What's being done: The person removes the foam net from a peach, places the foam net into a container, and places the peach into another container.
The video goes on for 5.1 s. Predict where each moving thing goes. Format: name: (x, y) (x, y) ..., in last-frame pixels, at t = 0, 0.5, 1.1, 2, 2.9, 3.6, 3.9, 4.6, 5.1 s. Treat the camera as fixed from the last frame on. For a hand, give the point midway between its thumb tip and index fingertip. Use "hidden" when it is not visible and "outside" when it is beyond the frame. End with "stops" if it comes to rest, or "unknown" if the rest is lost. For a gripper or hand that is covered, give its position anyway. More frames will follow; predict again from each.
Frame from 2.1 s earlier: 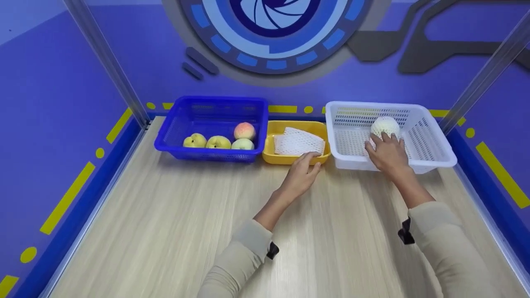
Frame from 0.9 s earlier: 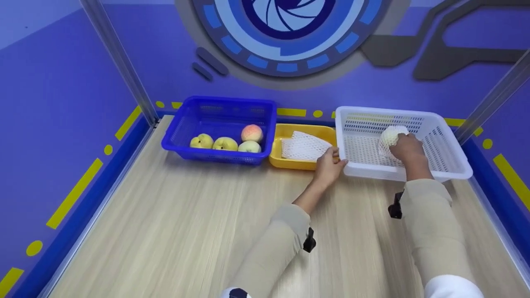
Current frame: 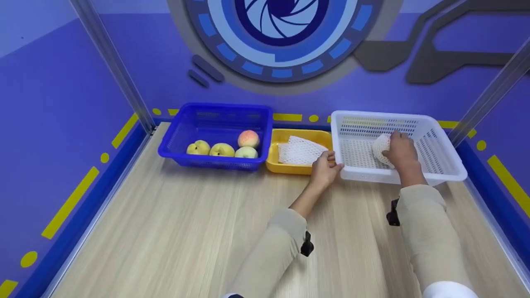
pale yellow-pink peach: (386, 147) (383, 154) (383, 153) (387, 150) (391, 143) (389, 147) (381, 154) (352, 175) (308, 192)
white foam net: (385, 148) (383, 154) (383, 153) (387, 150) (391, 143) (389, 147) (380, 154) (350, 175) (307, 192)
left hand: (342, 161) (342, 161) (341, 159) (341, 159) (341, 161) (340, 161) (339, 160) (316, 176) (278, 189)
right hand: (390, 148) (384, 152) (378, 156) (383, 150) (388, 146) (386, 150) (376, 157) (349, 178) (306, 194)

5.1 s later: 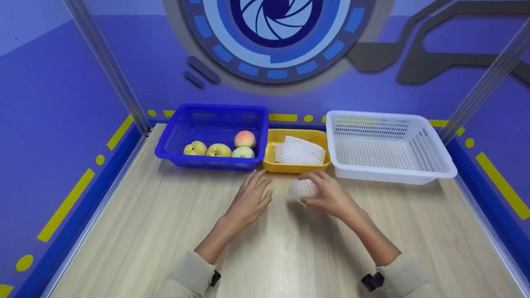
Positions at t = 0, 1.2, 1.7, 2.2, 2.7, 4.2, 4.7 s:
pale yellow-pink peach: (305, 190) (289, 194) (288, 195) (288, 196) (288, 199) (291, 186) (288, 190)
white foam net: (304, 190) (289, 192) (288, 192) (288, 194) (287, 199) (289, 191) (287, 192)
left hand: (275, 188) (265, 196) (264, 197) (263, 199) (264, 201) (287, 198) (283, 197)
right hand: (303, 192) (294, 184) (284, 176) (276, 195) (282, 203) (292, 179) (292, 182)

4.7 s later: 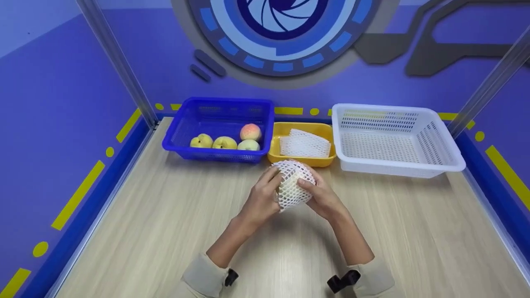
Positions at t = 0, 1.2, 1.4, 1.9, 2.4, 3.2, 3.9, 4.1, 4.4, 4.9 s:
pale yellow-pink peach: (293, 181) (256, 169) (249, 166) (243, 164) (242, 163) (245, 157) (220, 139) (219, 133) (221, 127) (224, 125)
white foam net: (292, 184) (306, 153) (304, 143) (297, 145) (297, 144) (300, 144) (304, 143) stops
left hand: (288, 189) (265, 174) (258, 172) (251, 169) (250, 169) (253, 161) (227, 142) (227, 135) (229, 127) (233, 127)
right hand: (297, 174) (318, 151) (318, 142) (310, 144) (305, 148) (300, 152) (303, 157) (304, 166) (306, 178) (309, 186)

